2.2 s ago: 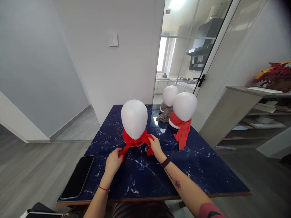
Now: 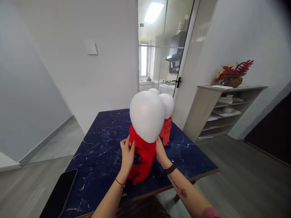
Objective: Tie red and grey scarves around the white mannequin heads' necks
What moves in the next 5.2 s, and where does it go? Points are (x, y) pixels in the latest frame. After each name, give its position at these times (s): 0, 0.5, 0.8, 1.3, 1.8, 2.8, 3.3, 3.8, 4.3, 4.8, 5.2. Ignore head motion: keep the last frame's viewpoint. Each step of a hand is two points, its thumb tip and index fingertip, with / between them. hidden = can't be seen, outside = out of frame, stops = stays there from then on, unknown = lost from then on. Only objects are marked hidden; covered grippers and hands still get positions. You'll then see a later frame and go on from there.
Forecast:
white mannequin head: (147, 117) (194, 119) (184, 120) (186, 123) (191, 125) stops
bright red scarf: (143, 156) (193, 151) (186, 147) (188, 150) (192, 152) (192, 152) (192, 152) (188, 148) stops
left hand: (133, 141)/(131, 134) (181, 143)/(176, 137) (176, 141)/(169, 135) (177, 143)/(171, 137) (174, 155)/(165, 145) (128, 180)/(129, 171) (140, 175)/(141, 167) (145, 167)/(146, 161) (144, 169)/(146, 164) stops

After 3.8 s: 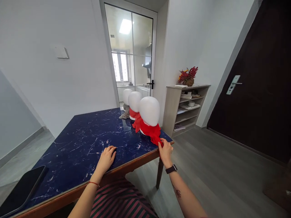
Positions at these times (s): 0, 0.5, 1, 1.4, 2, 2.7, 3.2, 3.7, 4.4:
right hand: (160, 142)/(161, 140) (159, 137)/(158, 135) (155, 139)/(157, 136) (150, 140)/(151, 138) (155, 137)/(155, 137) (163, 123)/(162, 124) (162, 124)/(160, 124) (160, 124)/(158, 125) (158, 125)/(157, 128)

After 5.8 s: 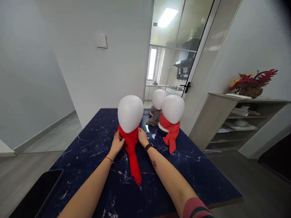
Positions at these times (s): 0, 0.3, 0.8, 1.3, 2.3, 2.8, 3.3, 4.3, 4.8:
left hand: (123, 138)/(121, 128) (122, 139)/(119, 129) (122, 140)/(119, 131) (126, 146)/(129, 142) (121, 145)/(126, 144) (122, 143)/(124, 143) (121, 143)/(123, 139) (124, 145)/(127, 143) (120, 144)/(123, 141)
right hand: (138, 128)/(135, 128) (139, 128)/(136, 130) (139, 135)/(138, 130) (131, 144)/(127, 139) (129, 141)/(129, 142) (129, 144)/(130, 144) (133, 138)/(133, 141) (133, 138)/(131, 137) (132, 140)/(130, 139)

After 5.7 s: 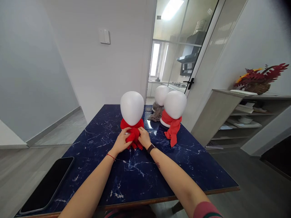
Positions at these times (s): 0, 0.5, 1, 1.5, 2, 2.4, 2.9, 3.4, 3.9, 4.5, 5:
bright red scarf: (133, 133) (133, 133) (131, 131) (130, 130) (130, 131) (130, 132) (129, 133) (129, 138) (125, 138) (129, 136) (125, 131)
left hand: (132, 139)/(133, 137) (125, 138)/(128, 134) (113, 136)/(114, 130) (119, 135)/(118, 130) (124, 135)/(126, 128) (126, 135)/(129, 134) (121, 133)/(118, 134) (124, 136)/(123, 139) (126, 137)/(119, 131) (124, 133)/(122, 138) (128, 138)/(129, 127)
right hand: (139, 134)/(135, 132) (145, 129)/(142, 127) (157, 127)/(157, 123) (143, 130)/(142, 129) (139, 131)/(138, 125) (133, 136)/(132, 133) (133, 133)/(133, 131) (134, 134)/(134, 131) (129, 138)/(128, 136) (145, 127)/(144, 123) (132, 135)/(131, 134)

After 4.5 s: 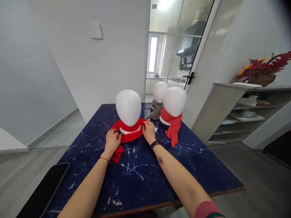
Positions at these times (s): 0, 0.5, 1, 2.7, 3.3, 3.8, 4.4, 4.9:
white mannequin head: (129, 109) (129, 109) (129, 109) (158, 89) (136, 94) (130, 97) (125, 99) (103, 99)
bright red scarf: (128, 136) (124, 131) (124, 134) (124, 126) (128, 135) (127, 131) stops
left hand: (122, 134)/(120, 139) (127, 139)/(127, 128) (127, 139)/(126, 135) (120, 133)/(121, 138) (128, 133)/(116, 121) (118, 129)/(115, 124) (122, 137)/(122, 130) (125, 133)/(126, 128)
right hand: (144, 127)/(143, 122) (131, 136)/(129, 135) (132, 132)/(135, 130) (146, 101)/(146, 100) (128, 114)/(138, 104) unknown

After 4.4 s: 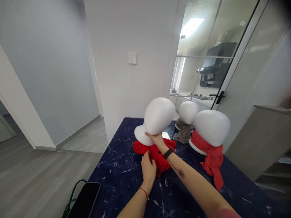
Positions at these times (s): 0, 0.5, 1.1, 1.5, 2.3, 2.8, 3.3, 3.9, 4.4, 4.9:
white mannequin head: (158, 119) (132, 114) stops
bright red scarf: (156, 154) (156, 154) (157, 154) (154, 151) (149, 128) stops
white mannequin head: (211, 129) (211, 129) (211, 129) (211, 129) (211, 129) (213, 127) (206, 126) (164, 136) stops
coral red scarf: (211, 156) (211, 156) (211, 156) (211, 156) (211, 156) (209, 155) (197, 155) (163, 174) (163, 172) (163, 168)
left hand: (151, 160)/(150, 151) (156, 156)/(156, 150) (151, 158)/(151, 151) (147, 154)/(147, 150) (153, 156)/(154, 156) (155, 160)/(156, 160) (157, 158)/(157, 157) (159, 162)/(158, 159) (163, 168)/(161, 168) (154, 159)/(150, 164)
right hand: (146, 133)/(152, 125) (128, 126)/(136, 121) (143, 139)/(146, 131) (155, 146)/(152, 143) (196, 169)/(194, 165) (222, 146)/(216, 146) (210, 149)/(207, 151) (174, 158)/(170, 153) (177, 159)/(174, 159) (178, 156)/(175, 156)

